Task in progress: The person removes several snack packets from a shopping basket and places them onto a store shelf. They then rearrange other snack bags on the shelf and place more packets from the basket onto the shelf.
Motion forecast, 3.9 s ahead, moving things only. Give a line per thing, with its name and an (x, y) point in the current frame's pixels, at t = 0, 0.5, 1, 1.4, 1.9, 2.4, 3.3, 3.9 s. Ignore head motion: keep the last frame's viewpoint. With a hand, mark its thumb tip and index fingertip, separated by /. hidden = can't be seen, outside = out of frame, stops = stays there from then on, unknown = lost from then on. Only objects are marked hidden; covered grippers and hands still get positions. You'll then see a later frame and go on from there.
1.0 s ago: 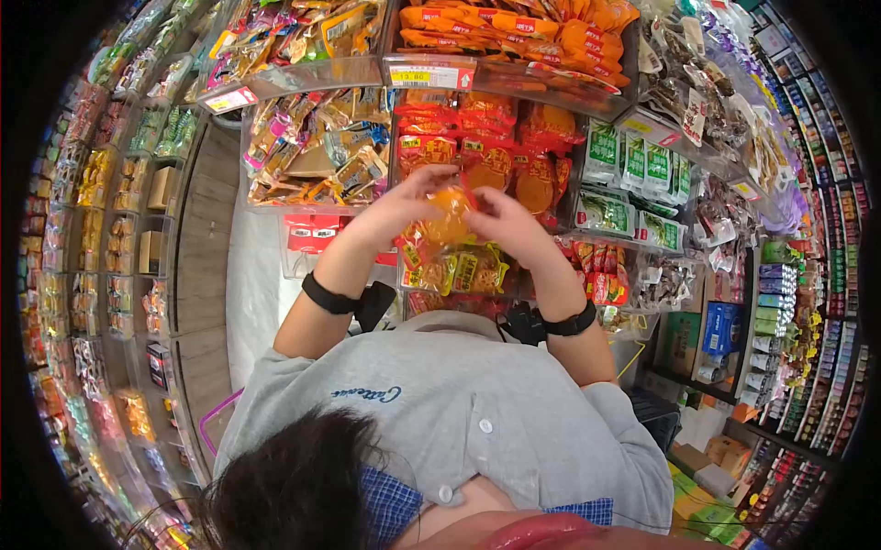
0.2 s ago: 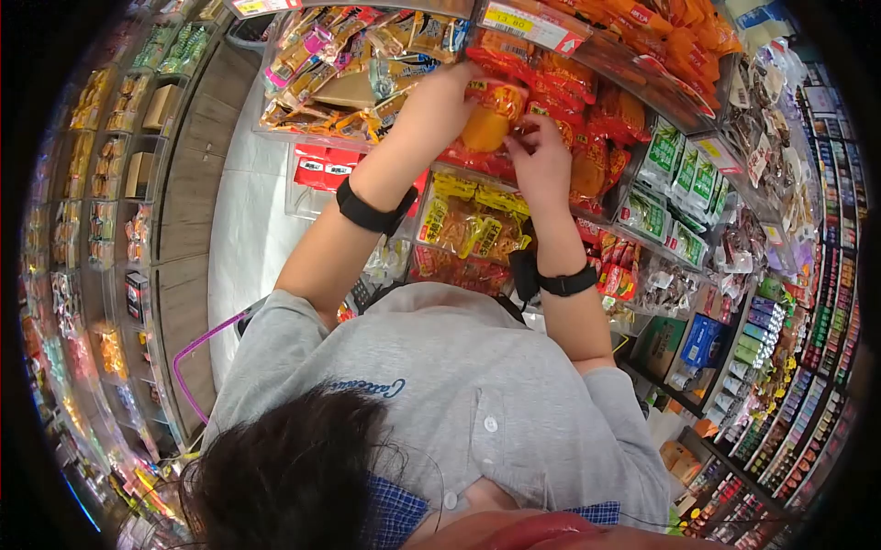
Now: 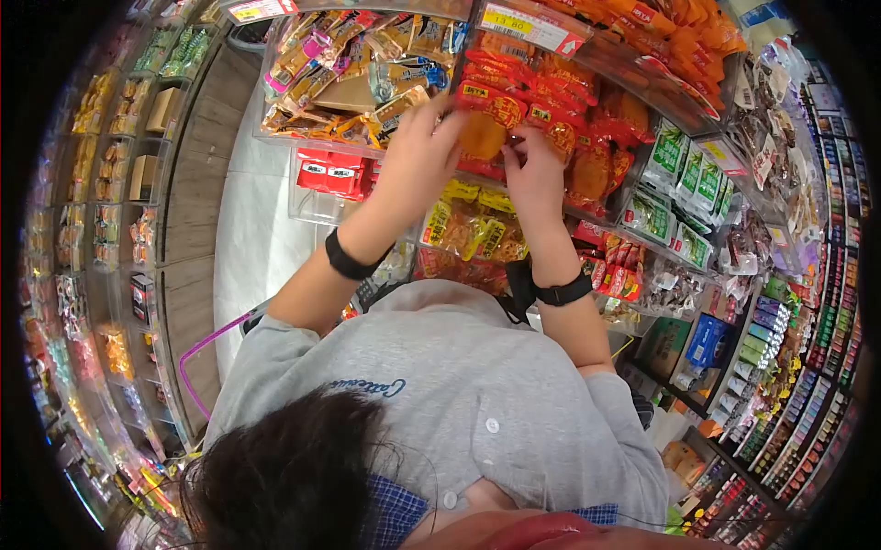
left hand: (455, 142)/(463, 119) (442, 191)/(452, 170) (445, 197)/(458, 158) (444, 198)/(458, 159) (498, 157)/(509, 120) (502, 153)/(510, 120) (485, 191)/(502, 151) (411, 254)/(422, 238)
right hand: (505, 149)/(517, 134) (496, 174)/(507, 152) (479, 175)/(480, 143) (482, 175)/(481, 142) (517, 155)/(533, 122) (512, 160)/(524, 127) (518, 196)/(532, 161) (551, 247)/(565, 234)

